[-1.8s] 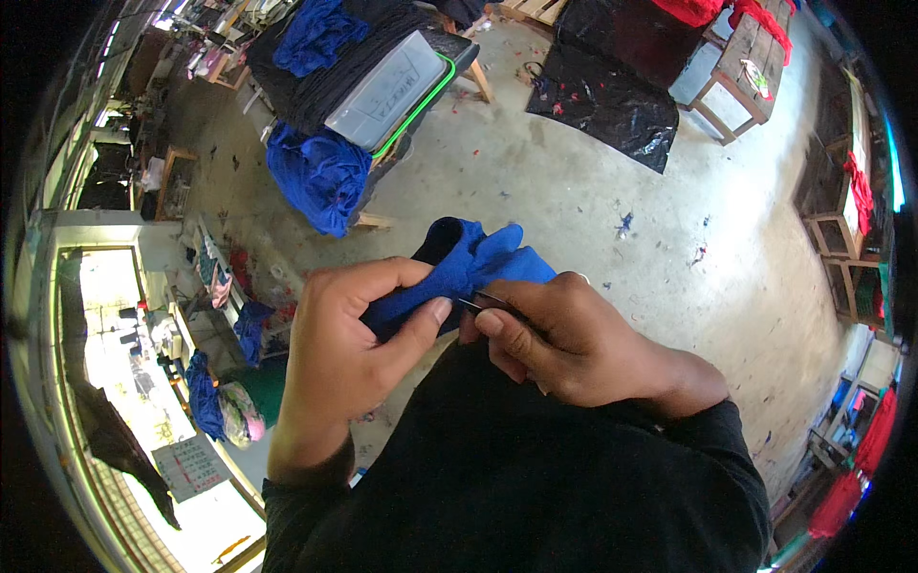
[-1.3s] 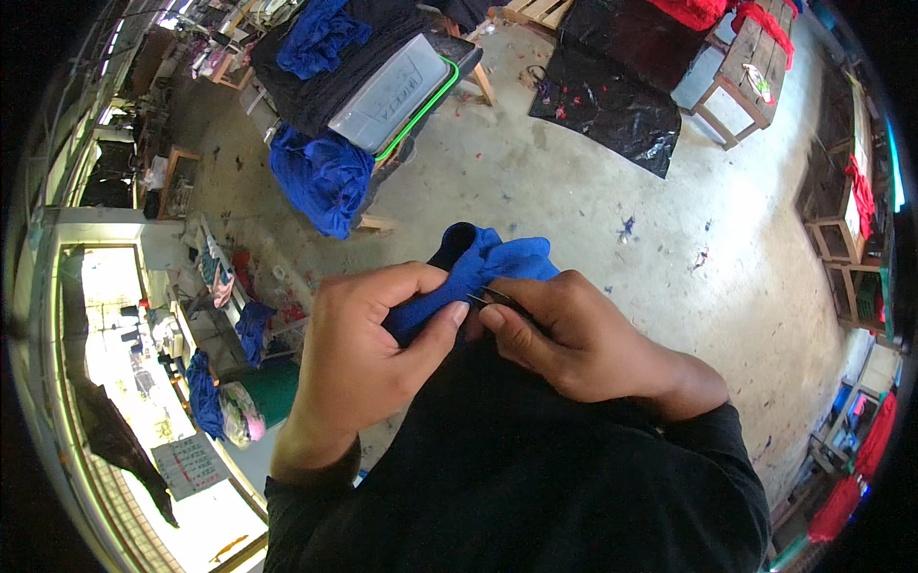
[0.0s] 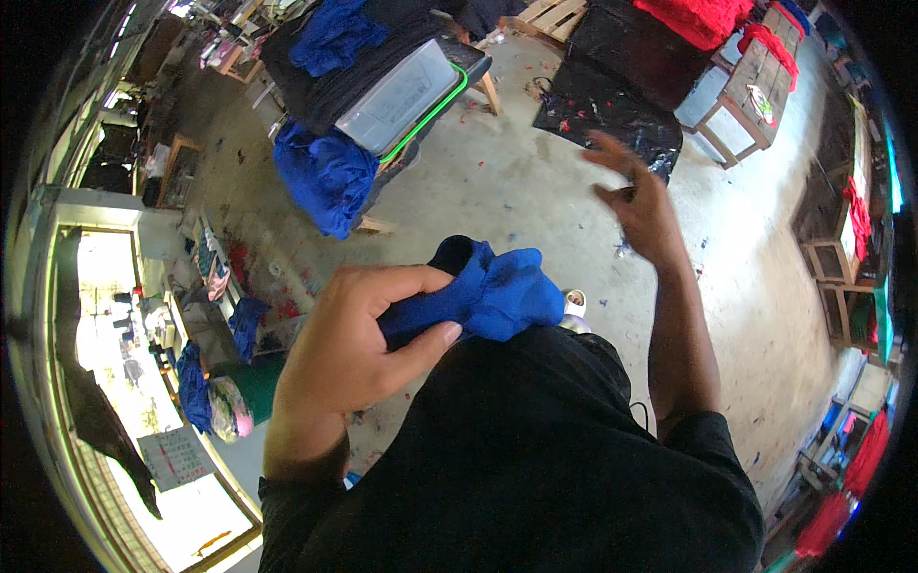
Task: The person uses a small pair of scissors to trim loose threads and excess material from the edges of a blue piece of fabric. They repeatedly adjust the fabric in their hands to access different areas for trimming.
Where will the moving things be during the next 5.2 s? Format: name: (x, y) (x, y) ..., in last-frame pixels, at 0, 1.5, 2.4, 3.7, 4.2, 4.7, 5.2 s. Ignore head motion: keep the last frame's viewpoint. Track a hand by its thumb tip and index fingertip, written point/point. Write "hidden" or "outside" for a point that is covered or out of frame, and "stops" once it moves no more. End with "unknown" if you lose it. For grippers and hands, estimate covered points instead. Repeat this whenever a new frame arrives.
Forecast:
blue garment: (480, 294) (482, 355) (496, 319) (482, 317) (523, 306) (623, 309) (702, 319)
small black thread snips: (628, 186) (538, 366) (489, 383) (574, 354) (620, 370) (649, 346) (678, 319)
left hand: (448, 329)/(447, 295) (473, 376)/(466, 379) (489, 349)/(484, 347) (466, 381)/(459, 360) (494, 351)/(495, 336) (591, 363)/(613, 363) (680, 306)/(694, 285)
right hand: (600, 183)/(591, 159) (532, 353)/(542, 385) (487, 402)/(472, 393) (537, 346)/(541, 341) (569, 334)/(581, 332) (638, 371)/(656, 351) (710, 346)/(729, 331)

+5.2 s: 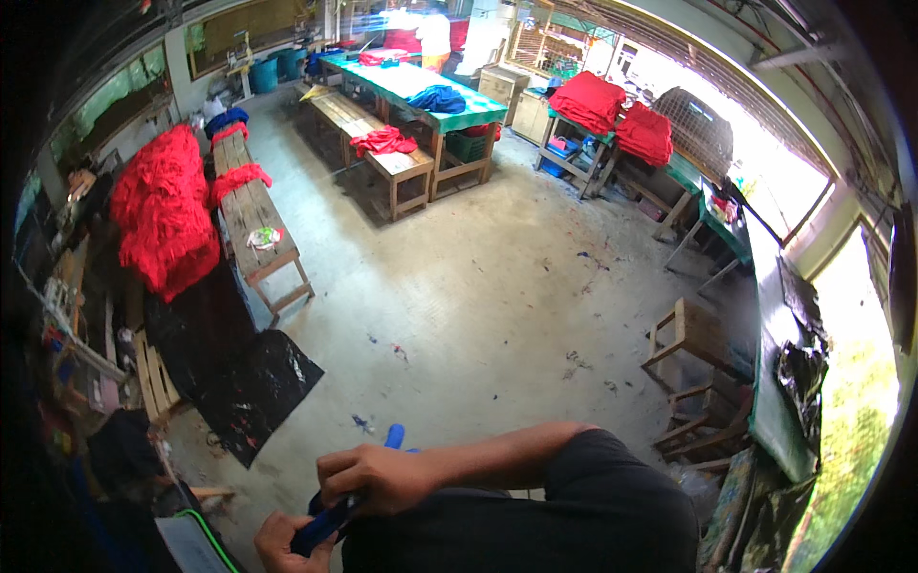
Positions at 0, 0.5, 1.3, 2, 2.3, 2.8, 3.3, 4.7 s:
blue garment: (327, 521) (257, 520) (238, 560) (230, 534) (250, 528) (246, 508) (243, 500) (243, 530)
small black thread snips: (315, 552) (293, 533) (260, 525) (284, 550) (280, 509) (256, 526) (250, 522) (251, 511)
left hand: (318, 535)/(303, 522) (271, 539)/(260, 527) (223, 566)/(220, 557) (235, 552)/(223, 540) (244, 537)/(241, 530) (239, 525)/(241, 519) (236, 524)/(238, 517) (245, 548)/(246, 538)
right hand: (352, 512)/(334, 505) (295, 542)/(277, 529) (248, 551)/(252, 544) (263, 532)/(249, 534) (274, 519)/(251, 497) (256, 514)/(259, 542) (252, 511)/(255, 538) (250, 527)/(252, 527)

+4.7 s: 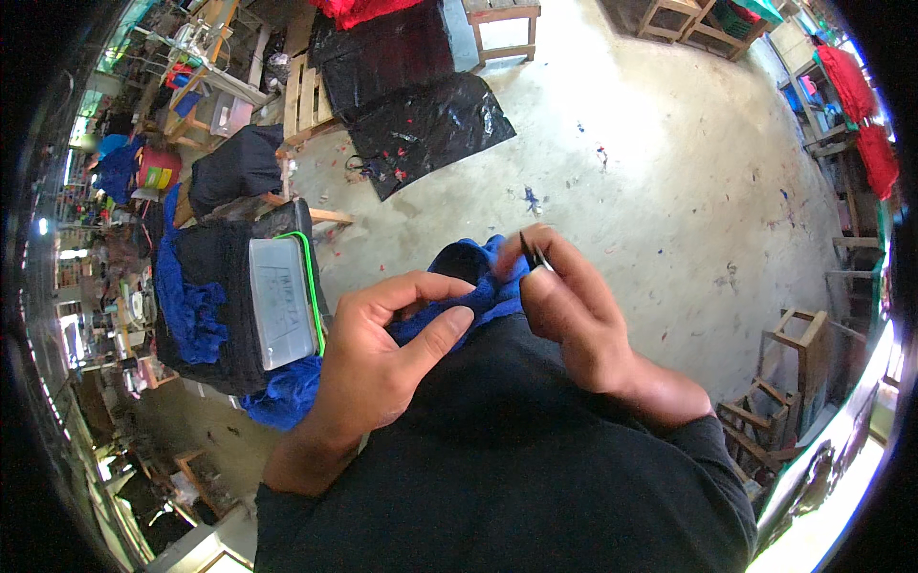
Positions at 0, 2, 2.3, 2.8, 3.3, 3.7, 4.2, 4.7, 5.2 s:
blue garment: (473, 286) (438, 305) (442, 313) (437, 319) (401, 338) (402, 335) (426, 310) (429, 308) (417, 316)
small black thread snips: (534, 258) (452, 357) (455, 360) (455, 372) (477, 330) (479, 298) (432, 351) (435, 343) (492, 350)
left hand: (466, 320)/(467, 301) (408, 337)/(423, 326) (415, 344)/(427, 329) (410, 355)/(422, 338) (405, 364)/(407, 344) (408, 354)/(402, 340) (402, 345)/(403, 326) (405, 349)/(405, 328) (403, 341)/(403, 324)
right hand: (524, 288)/(506, 286) (467, 338)/(437, 382) (471, 340)/(444, 389) (451, 342)/(456, 386) (444, 345)/(434, 324) (438, 317)/(434, 304) (441, 356)/(421, 373) (440, 351)/(430, 374) (440, 357)/(445, 347)

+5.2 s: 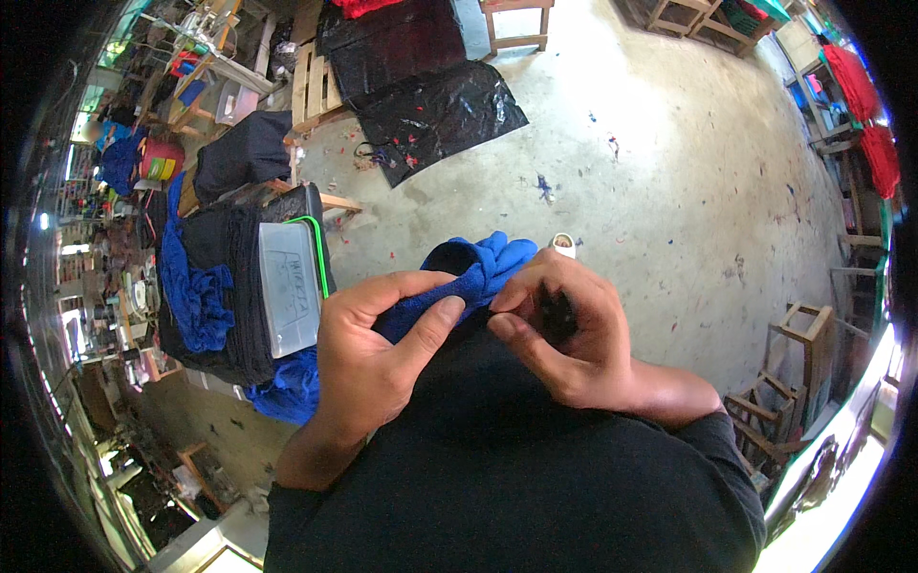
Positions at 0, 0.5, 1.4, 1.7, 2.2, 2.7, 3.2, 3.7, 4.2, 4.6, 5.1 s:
blue garment: (470, 278) (459, 284) (473, 288) (478, 297) (468, 325) (481, 310) (465, 355) (460, 309) (391, 275) (394, 213) (374, 204)
small black thread snips: (555, 311) (542, 298) (545, 267) (521, 324) (494, 330) (485, 357) (461, 350) (502, 330) (420, 242) (390, 157) (258, 138)
left hand: (456, 305)/(453, 288) (469, 323)/(465, 300) (466, 324)/(459, 308) (463, 357)/(461, 346) (426, 318)/(424, 321) (436, 293)/(435, 298) (485, 278)/(479, 277) (444, 371)/(441, 309) (383, 288)/(364, 262) (371, 225)/(347, 204) (263, 232)/(277, 235)
right hand: (500, 320)/(505, 309) (501, 298)/(506, 295) (509, 293)/(495, 249) (490, 373)/(499, 356) (494, 315)/(494, 366) (486, 361)/(497, 368) (459, 349)/(482, 363) (474, 377)/(471, 337) (435, 260)/(400, 239) (398, 185)/(355, 172) (268, 164)/(289, 180)

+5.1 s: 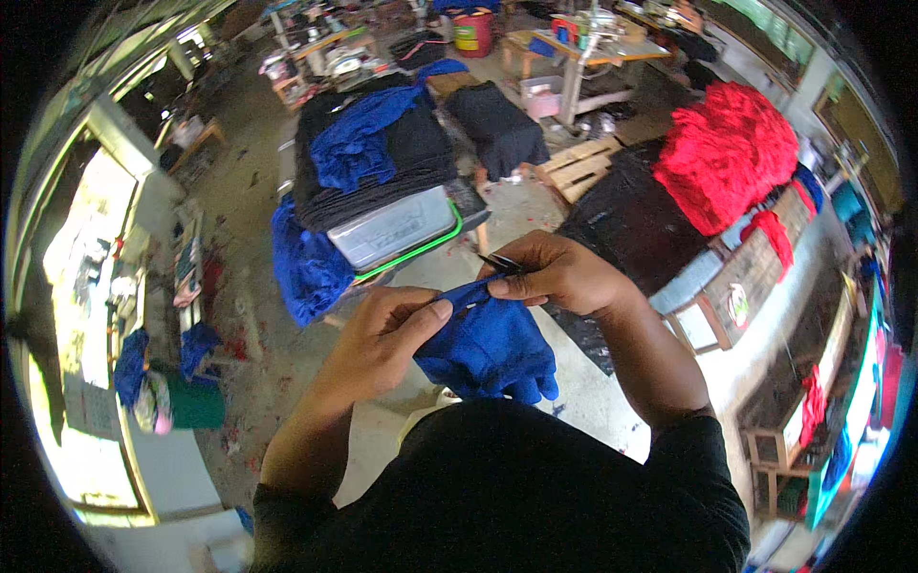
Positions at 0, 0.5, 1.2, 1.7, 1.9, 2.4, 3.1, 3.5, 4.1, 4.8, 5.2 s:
blue garment: (485, 344) (445, 326) (291, 295) (271, 216) (313, 256) (298, 236) stops
small black thread snips: (506, 266) (381, 247) hidden hidden hidden (351, 272) (380, 131) (422, 95) (276, 156) (377, 315) (479, 437)
blue garment: (356, 143) (356, 143) (356, 143) (356, 143) (356, 143) (356, 143) (356, 143) (382, 162) (271, 165) (301, 292) (334, 357)
left hand: (440, 310)/(440, 308) (360, 351)/(367, 335) (204, 289)/(197, 286) (208, 263)/(206, 245) (166, 265)/(177, 267) (128, 268)/(139, 271) (191, 210)/(227, 210) (207, 232)/(242, 256) (258, 217)/(248, 184) (245, 236)/(232, 224) (224, 308)/(209, 305)
right hand: (488, 296)/(482, 299) (365, 296)/(376, 275) (254, 208)/(245, 209) (261, 207)/(256, 206) (321, 280)/(325, 281) (345, 270)/(347, 275) (374, 134)/(370, 138) (417, 98)/(424, 98) (269, 174)/(259, 165) (354, 343)/(360, 320) (460, 439)/(453, 423)

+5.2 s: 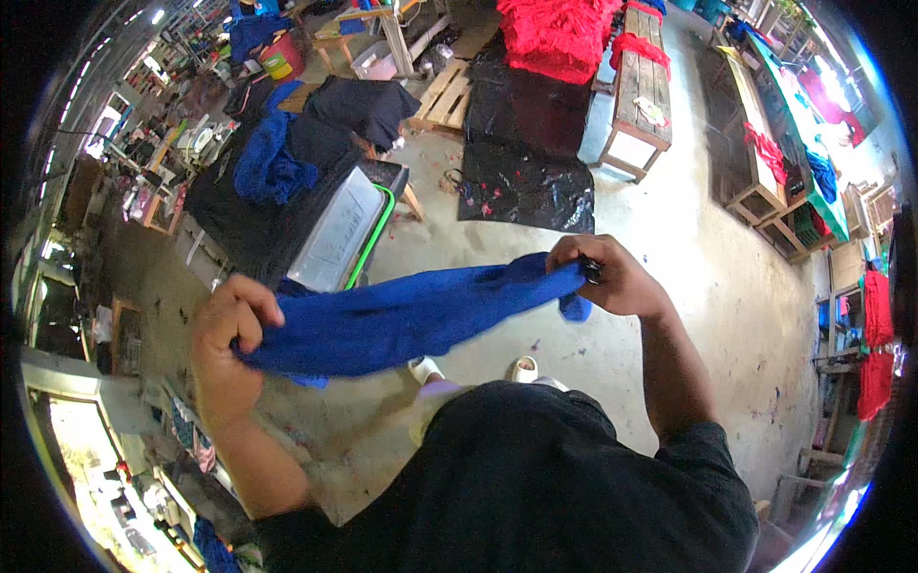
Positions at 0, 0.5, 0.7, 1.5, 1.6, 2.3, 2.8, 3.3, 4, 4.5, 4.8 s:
small black thread snips: (591, 269) (676, 404) (625, 425) (633, 231) (631, 223) (634, 180) (641, 181) (591, 290) (616, 198) (574, 337) (543, 377)
blue garment: (409, 318) (534, 441) (524, 440) (486, 339) (480, 336) (442, 345) (435, 357) (481, 370) (505, 341) (474, 393) (463, 407)
left hand: (265, 342)/(245, 349) (420, 520)/(427, 508) (455, 516)/(448, 500) (405, 356)/(398, 344) (401, 356)/(394, 345) (198, 346)/(249, 286) (182, 400)/(223, 301) (456, 389)/(430, 381) (451, 374)/(453, 364) (469, 375)/(465, 360) (474, 386)/(472, 370)
right hand: (577, 290)/(562, 277) (657, 431)/(643, 428) (608, 439)/(585, 433) (613, 252)/(600, 264) (613, 241)/(595, 252) (613, 215)/(588, 221) (616, 220)/(592, 223) (562, 354)/(530, 332) (593, 237)/(570, 231) (520, 362)/(523, 353) (531, 351)/(509, 365)

